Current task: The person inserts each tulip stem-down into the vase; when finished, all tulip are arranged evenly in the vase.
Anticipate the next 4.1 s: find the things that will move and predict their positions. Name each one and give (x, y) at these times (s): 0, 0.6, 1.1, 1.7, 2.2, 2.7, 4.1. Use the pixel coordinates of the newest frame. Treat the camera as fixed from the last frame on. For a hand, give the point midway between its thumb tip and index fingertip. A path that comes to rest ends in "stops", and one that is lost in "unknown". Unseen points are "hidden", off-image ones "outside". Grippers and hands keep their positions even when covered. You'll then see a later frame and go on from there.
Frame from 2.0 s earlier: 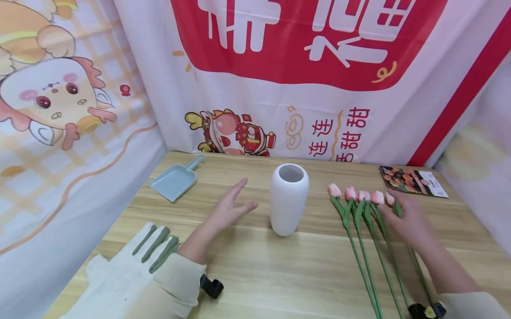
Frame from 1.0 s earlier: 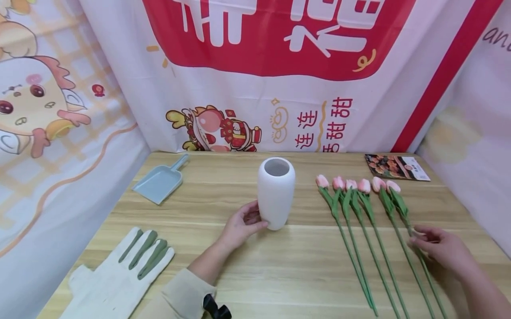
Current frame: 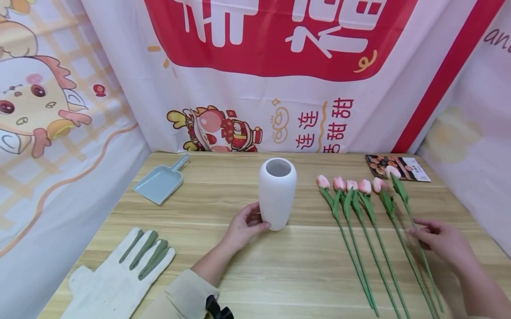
pale pink tulip: (414, 226) (378, 208) (364, 190) (371, 180) (382, 166) (377, 152) (328, 126)
right hand: (407, 222) (368, 199) (355, 191) (356, 180) (368, 164) (359, 150) (300, 146)

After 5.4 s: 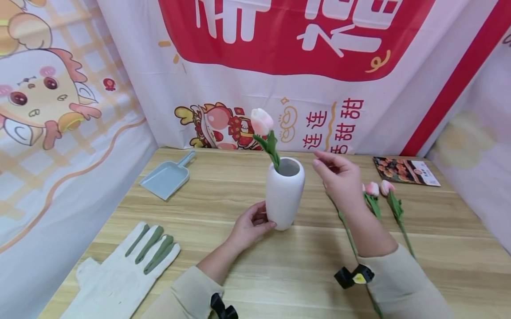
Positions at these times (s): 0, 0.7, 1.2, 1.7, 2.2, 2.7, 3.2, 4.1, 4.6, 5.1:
deeper pink tulip: (406, 236) (406, 236) (406, 236) (406, 236) (408, 239) (407, 230) (406, 219) (403, 199) (406, 187) (407, 165)
right hand: (311, 157) (380, 189) (399, 218) (399, 232) (400, 234) (401, 227) unknown

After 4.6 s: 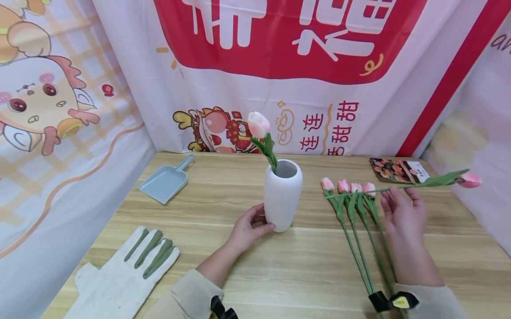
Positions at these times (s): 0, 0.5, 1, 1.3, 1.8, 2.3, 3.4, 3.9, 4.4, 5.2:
deeper pink tulip: (402, 187) (402, 165) (391, 151) (385, 143) (366, 131) (331, 123) (284, 147) stops
right hand: (393, 185) (391, 163) (373, 149) (360, 144) (334, 142) (307, 144) (288, 155) (305, 155) (344, 172) (379, 214)

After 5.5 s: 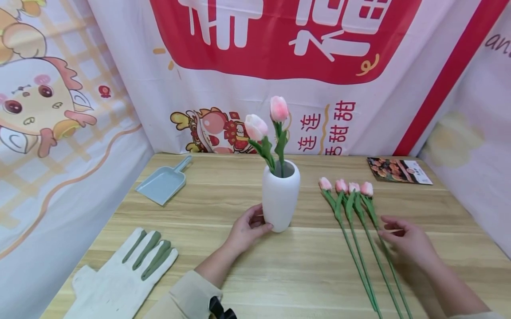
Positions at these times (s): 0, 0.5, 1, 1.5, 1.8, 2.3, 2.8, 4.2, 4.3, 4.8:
pink tulip: (379, 236) (380, 236) (381, 236) (384, 230) (388, 220) (381, 210) (374, 203) (389, 160) (389, 157) (381, 147)
right hand: (374, 225) (372, 232) (375, 234) (380, 227) (381, 216) (375, 205) (369, 195) (382, 157) (382, 154) (364, 146)

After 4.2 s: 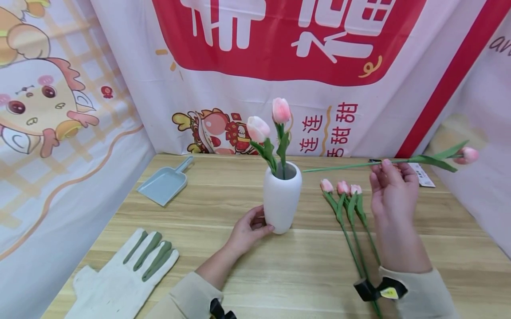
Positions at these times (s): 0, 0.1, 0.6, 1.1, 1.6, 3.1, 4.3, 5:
pink tulip: (391, 162) (391, 159) (384, 150) (375, 146) (358, 139) (294, 150) stops
right hand: (385, 160) (384, 157) (367, 148) (351, 148) (331, 148) (295, 154) (349, 187) (364, 220)

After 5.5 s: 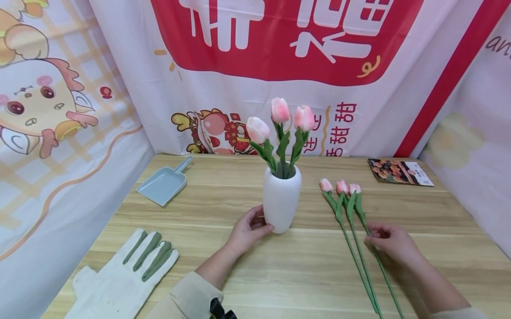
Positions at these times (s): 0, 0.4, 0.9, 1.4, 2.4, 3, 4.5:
pale pink tulip: (369, 237) (371, 237) (373, 236) (379, 227) (372, 216) (379, 207) (404, 160)
right hand: (361, 232) (363, 234) (366, 231) (367, 223) (369, 212) (375, 205) (388, 159)

